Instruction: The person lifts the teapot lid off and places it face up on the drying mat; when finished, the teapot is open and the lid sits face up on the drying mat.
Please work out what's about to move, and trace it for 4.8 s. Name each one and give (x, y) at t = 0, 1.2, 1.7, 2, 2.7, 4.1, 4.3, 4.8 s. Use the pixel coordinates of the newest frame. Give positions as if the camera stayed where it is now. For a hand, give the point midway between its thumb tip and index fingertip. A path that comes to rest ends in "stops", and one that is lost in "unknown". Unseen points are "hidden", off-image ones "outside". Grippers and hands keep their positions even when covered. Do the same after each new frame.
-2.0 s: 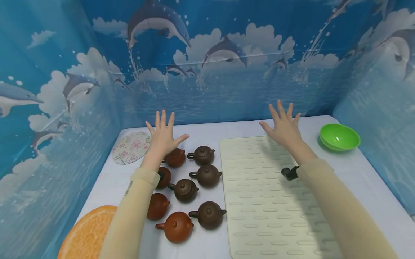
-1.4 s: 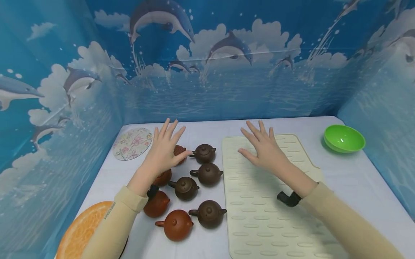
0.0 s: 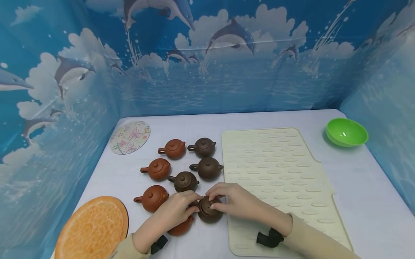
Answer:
dark brown teapot lid: (209, 206) (246, 183) stops
dark brown teapot lid: (208, 165) (208, 165) (208, 165) (208, 165) (208, 166) (237, 151) (243, 151) (244, 159)
left hand: (207, 205) (209, 205) (208, 205) (204, 185) (205, 163) stops
right hand: (217, 204) (254, 178) (255, 177) (253, 170) (214, 162) (244, 147) (251, 146) (253, 153)

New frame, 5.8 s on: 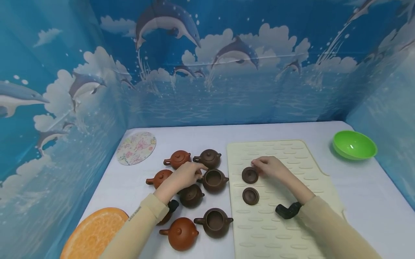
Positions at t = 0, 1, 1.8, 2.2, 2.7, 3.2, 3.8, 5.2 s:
small dark brown teapot lid: (209, 155) (208, 154) (223, 145) (243, 147) (247, 152) (248, 160) (247, 160) (250, 160)
left hand: (211, 173) (208, 156) (207, 156) (207, 156) (207, 156) (207, 156) (207, 155) (189, 189)
right hand: (258, 163) (213, 154) (231, 142) (251, 144) (256, 149) (257, 154) (257, 154) (201, 182)

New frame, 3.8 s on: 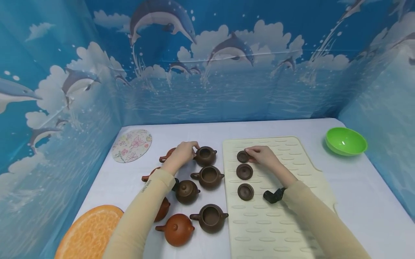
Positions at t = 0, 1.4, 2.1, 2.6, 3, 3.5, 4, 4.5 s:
dark brown teapot lid: (185, 189) (185, 189) (185, 188) (186, 184) (213, 166) (257, 147) (264, 152) (263, 157)
left hand: (203, 152) (186, 186) stops
right hand: (252, 150) (197, 179) (189, 189) (194, 184) (220, 162) (264, 145) (274, 148) (272, 150)

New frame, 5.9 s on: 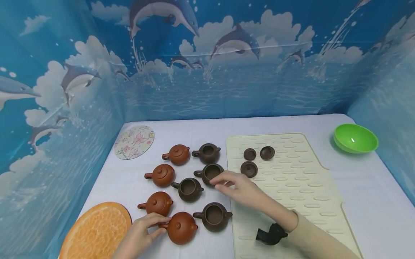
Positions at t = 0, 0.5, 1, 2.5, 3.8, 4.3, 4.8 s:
red clay teapot lid: (180, 226) (180, 227) (179, 226) (274, 172) (275, 176) stops
left hand: (176, 226) (177, 224) (177, 225) (178, 226) (167, 208) (153, 202) (154, 202)
right hand: (220, 184) (187, 230) (184, 227) (283, 166) (275, 158) (200, 177) (161, 200)

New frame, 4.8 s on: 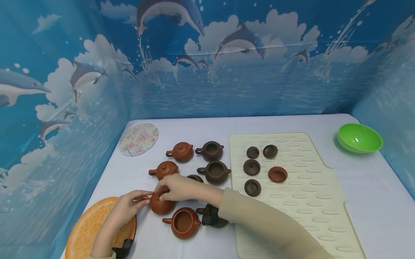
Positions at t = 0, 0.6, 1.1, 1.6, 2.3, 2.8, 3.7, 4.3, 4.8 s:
red clay teapot lid: (160, 199) (160, 199) (168, 191) (254, 174) (287, 194) (290, 196) stops
left hand: (157, 198) (159, 199) (158, 200) (158, 200) (158, 200) (158, 200) (160, 172) (163, 169) (164, 171)
right hand: (164, 196) (165, 199) (178, 189) (261, 172) (295, 187) (298, 188) (262, 161) (188, 164) (170, 168)

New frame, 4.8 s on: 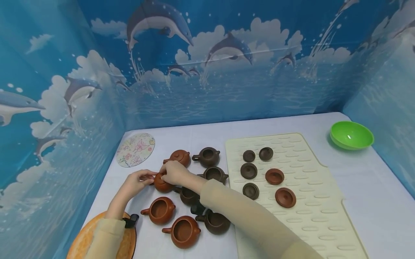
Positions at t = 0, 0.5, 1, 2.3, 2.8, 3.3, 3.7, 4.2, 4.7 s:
red clay teapot lid: (163, 177) (161, 177) (172, 168) (286, 152) stops
left hand: (161, 178) (160, 180) (160, 180) (161, 181) (161, 180) (162, 168) (175, 156) stops
right hand: (167, 176) (166, 179) (179, 167) (294, 148) (294, 148) (289, 137) (225, 134) (182, 154) (182, 158)

